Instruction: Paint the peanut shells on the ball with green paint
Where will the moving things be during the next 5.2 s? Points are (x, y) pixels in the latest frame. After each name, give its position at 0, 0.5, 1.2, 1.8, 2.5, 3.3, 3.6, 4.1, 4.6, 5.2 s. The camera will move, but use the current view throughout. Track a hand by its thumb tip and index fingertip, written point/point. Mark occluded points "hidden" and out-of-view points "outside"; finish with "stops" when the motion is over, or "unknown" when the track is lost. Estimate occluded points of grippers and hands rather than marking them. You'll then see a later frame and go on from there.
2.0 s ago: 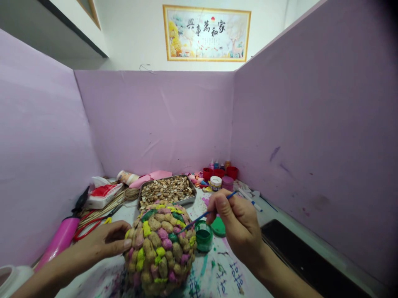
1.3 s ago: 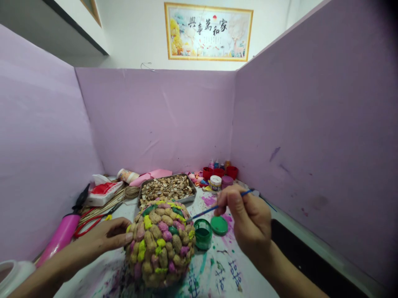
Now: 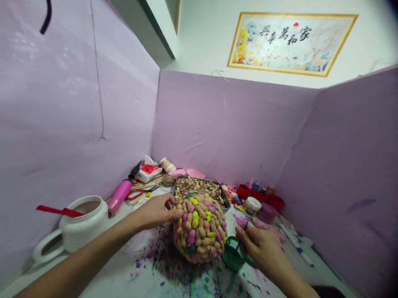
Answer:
thin blue paintbrush: (241, 237) (248, 235) (261, 233) (263, 235) (258, 235) (260, 240) (259, 237) (258, 242) (258, 239) (272, 228)
right hand: (236, 227)/(244, 248) (240, 223)/(247, 245) (261, 216)/(264, 239) (271, 232)/(259, 241) (266, 229)/(253, 237) (267, 236)/(255, 247) (266, 235)/(255, 239) (266, 240)/(255, 246) (265, 237)/(253, 242) (270, 215)/(268, 234)

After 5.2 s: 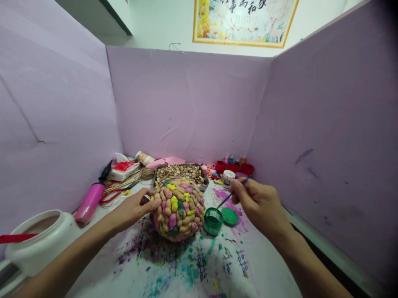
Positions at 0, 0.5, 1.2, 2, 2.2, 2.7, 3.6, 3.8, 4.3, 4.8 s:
thin blue paintbrush: (233, 193) (223, 204) (217, 199) (216, 203) (217, 204) (216, 207) (220, 212) stops
right hand: (229, 182)/(231, 198) (220, 189)/(226, 206) (224, 190)/(215, 200) (225, 194)/(216, 208) (225, 196)/(215, 208) (223, 202)/(214, 214) (220, 210)/(212, 216) (218, 211)/(212, 218) (220, 210)/(213, 222) (220, 210)/(215, 220)

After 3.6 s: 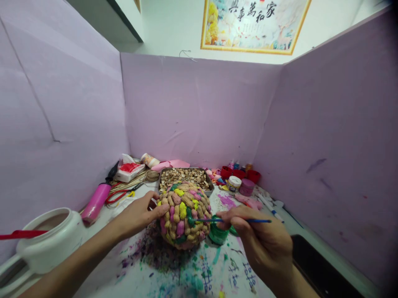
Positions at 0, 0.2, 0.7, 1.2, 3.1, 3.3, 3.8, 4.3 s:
peanut shell covered ball: (184, 216) (184, 216) (184, 216) (184, 216) (177, 207) (174, 206) (173, 205) (173, 209)
thin blue paintbrush: (231, 221) (232, 222) (227, 223) (229, 223) (250, 189) (217, 194) stops
left hand: (169, 203)/(162, 204) (169, 205)/(162, 204) (167, 204)/(162, 204) (168, 204)/(162, 203) (159, 192)/(159, 207) (155, 191)/(157, 205) (152, 192)/(155, 204) unknown
right hand: (231, 219)/(223, 225) (229, 220)/(223, 227) (231, 219)/(224, 231) (231, 219)/(225, 229) (242, 188)/(233, 185) (211, 211)/(211, 191) (212, 226)/(208, 193) (212, 227)/(209, 196)

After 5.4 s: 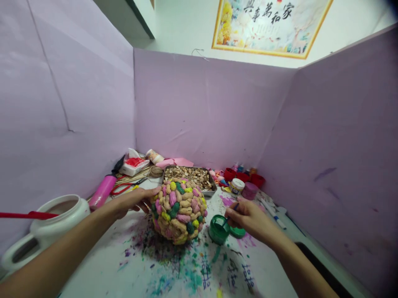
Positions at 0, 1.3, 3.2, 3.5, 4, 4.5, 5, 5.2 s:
peanut shell covered ball: (178, 211) (180, 211) hidden (168, 205) (176, 209) (175, 207) (170, 206) (171, 205)
thin blue paintbrush: (230, 215) (228, 213) (223, 194) (217, 192) (219, 194) (236, 186) (224, 192) (227, 192)
right hand: (223, 209)/(231, 223) (222, 208)/(232, 222) (229, 193)/(218, 187) (224, 193)/(213, 187) (224, 192)/(214, 186) (242, 186)/(231, 180) (230, 191)/(217, 186) (233, 189)/(220, 184)

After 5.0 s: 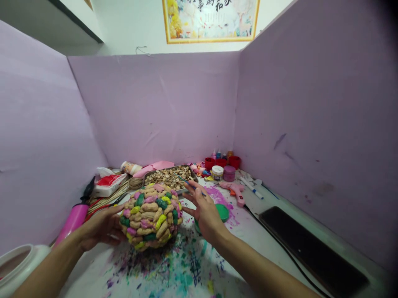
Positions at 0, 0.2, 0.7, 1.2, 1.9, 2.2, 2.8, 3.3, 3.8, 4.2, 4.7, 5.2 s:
peanut shell covered ball: (151, 217) (151, 216) (152, 209) (157, 216) (158, 218) stops
thin blue paintbrush: (195, 187) (197, 186) (194, 182) (194, 188) (207, 186) (196, 195) stops
left hand: (127, 203)/(130, 223) (123, 207)/(130, 220) (123, 218)/(140, 196) (127, 225)/(143, 217) (129, 228)/(145, 216) (129, 229)/(146, 214) (126, 232)/(147, 209) stops
right hand: (197, 185)/(189, 183) (200, 182)/(192, 179) (201, 186)/(192, 180) (199, 189)/(191, 184) (220, 170)/(211, 182) (208, 182)/(200, 195) (207, 185)/(199, 201) (207, 185)/(199, 202) (207, 183)/(200, 197) (205, 186)/(198, 203) stops

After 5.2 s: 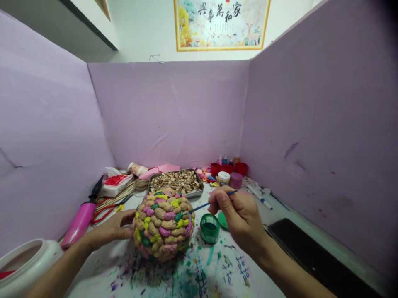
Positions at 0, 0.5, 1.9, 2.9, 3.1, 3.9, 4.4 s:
thin blue paintbrush: (208, 204) (209, 203) (212, 212) (228, 188) (225, 190) (212, 191) (204, 194)
left hand: (136, 234)/(153, 210) (136, 233)/(153, 211) (139, 233)/(153, 216) (140, 236)/(153, 216) (139, 238)/(154, 216) (136, 236)/(155, 214) (128, 225)/(140, 204)
right hand: (217, 192)/(210, 210) (219, 192)/(211, 208) (207, 202)/(216, 217) (242, 177)/(231, 183) (241, 178)/(231, 184) (210, 187)/(203, 184) (205, 191)/(198, 189)

